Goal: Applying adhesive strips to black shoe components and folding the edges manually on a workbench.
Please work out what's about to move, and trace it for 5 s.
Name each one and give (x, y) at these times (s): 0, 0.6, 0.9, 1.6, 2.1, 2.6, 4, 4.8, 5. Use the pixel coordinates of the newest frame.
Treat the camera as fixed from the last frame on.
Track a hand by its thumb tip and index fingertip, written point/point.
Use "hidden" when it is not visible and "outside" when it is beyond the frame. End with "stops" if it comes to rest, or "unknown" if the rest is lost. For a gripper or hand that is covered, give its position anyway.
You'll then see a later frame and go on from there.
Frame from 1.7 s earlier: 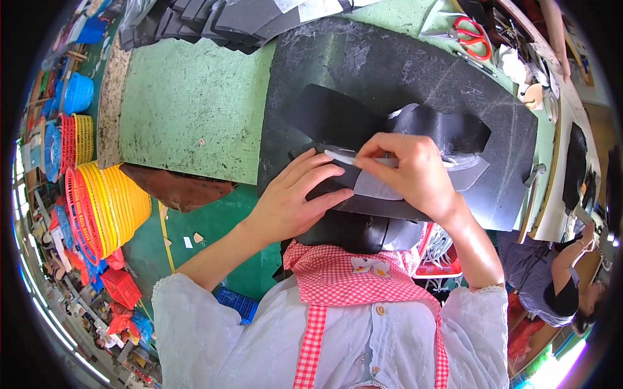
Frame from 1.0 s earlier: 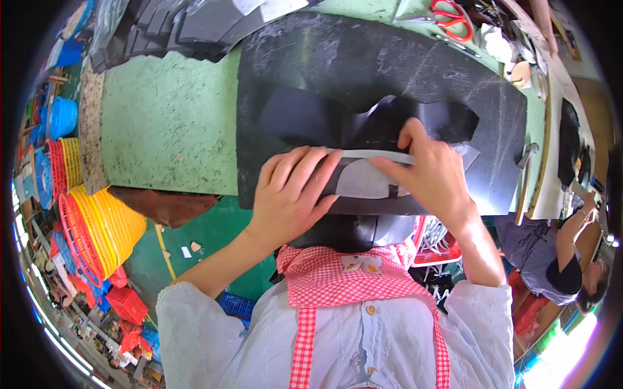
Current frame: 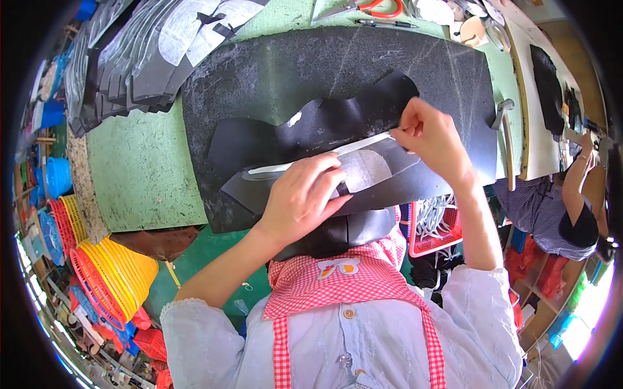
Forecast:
white adhesive strip: (334, 153) hidden hidden hidden hidden (265, 132) hidden hidden hidden
black shoe component with grey lining: (316, 138) (330, 151) (331, 133) (306, 146) (294, 147) (304, 134) (344, 147) (326, 140) (358, 133)
left hand: (341, 195)/(347, 169) (312, 161)/(319, 126) (311, 139)/(315, 130) (258, 162)/(273, 131) (247, 142)/(256, 130) (233, 144)/(228, 143) (244, 136)/(246, 136) (329, 190)/(327, 133) (375, 159)/(369, 107)
right hand: (400, 132)/(410, 124) (355, 147)/(344, 133) (357, 137)/(344, 130) (317, 179)/(333, 145) (299, 155)/(282, 135) (303, 130)/(306, 124) (304, 171)/(277, 144) (361, 176)/(344, 154) (413, 130)/(393, 103)

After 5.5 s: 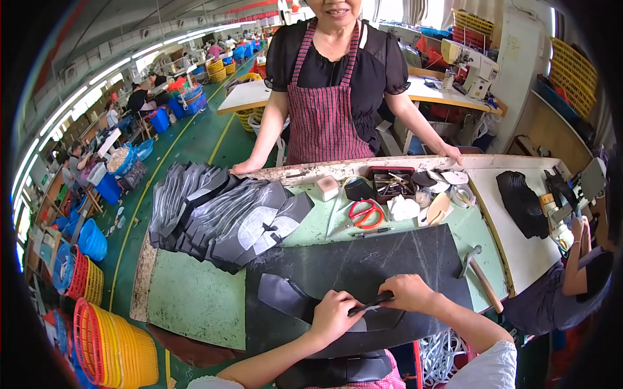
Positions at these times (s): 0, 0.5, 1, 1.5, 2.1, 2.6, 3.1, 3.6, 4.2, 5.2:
black shoe component with grey lining: (350, 311) (335, 309) (342, 315) (343, 320) (346, 373) hidden hidden hidden hidden hidden
stack of folded black shoe components: (336, 371) (336, 371) (336, 371) (336, 371) (341, 378) outside (391, 368) (498, 241) (445, 240) hidden
left hand: (363, 311)/(361, 304) (357, 320)/(366, 308) (334, 336)/(346, 320) (327, 334)/(339, 325) (334, 379)/(331, 351) outside/(325, 384) (377, 369)/(369, 338) (232, 216)/(229, 199) (175, 194)/(173, 183) (333, 289)/(324, 279)
right hand: (381, 306)/(381, 294) (394, 315)/(379, 309) (372, 339)/(369, 316) (386, 334)/(383, 322) (357, 378)/(363, 357) (380, 381)/(387, 371) (369, 385)/(383, 356) (515, 239)/(523, 231) (229, 240)/(222, 217) (466, 274)/(472, 265)

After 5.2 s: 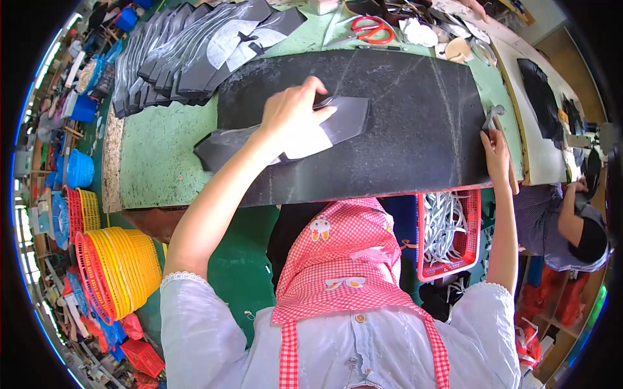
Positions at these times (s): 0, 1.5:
black shoe component with white patch: (297, 134) (320, 163)
left hand: (331, 109)/(320, 98) (245, 227)/(246, 222)
right hand: (483, 136)/(489, 130) (437, 114)/(435, 80)

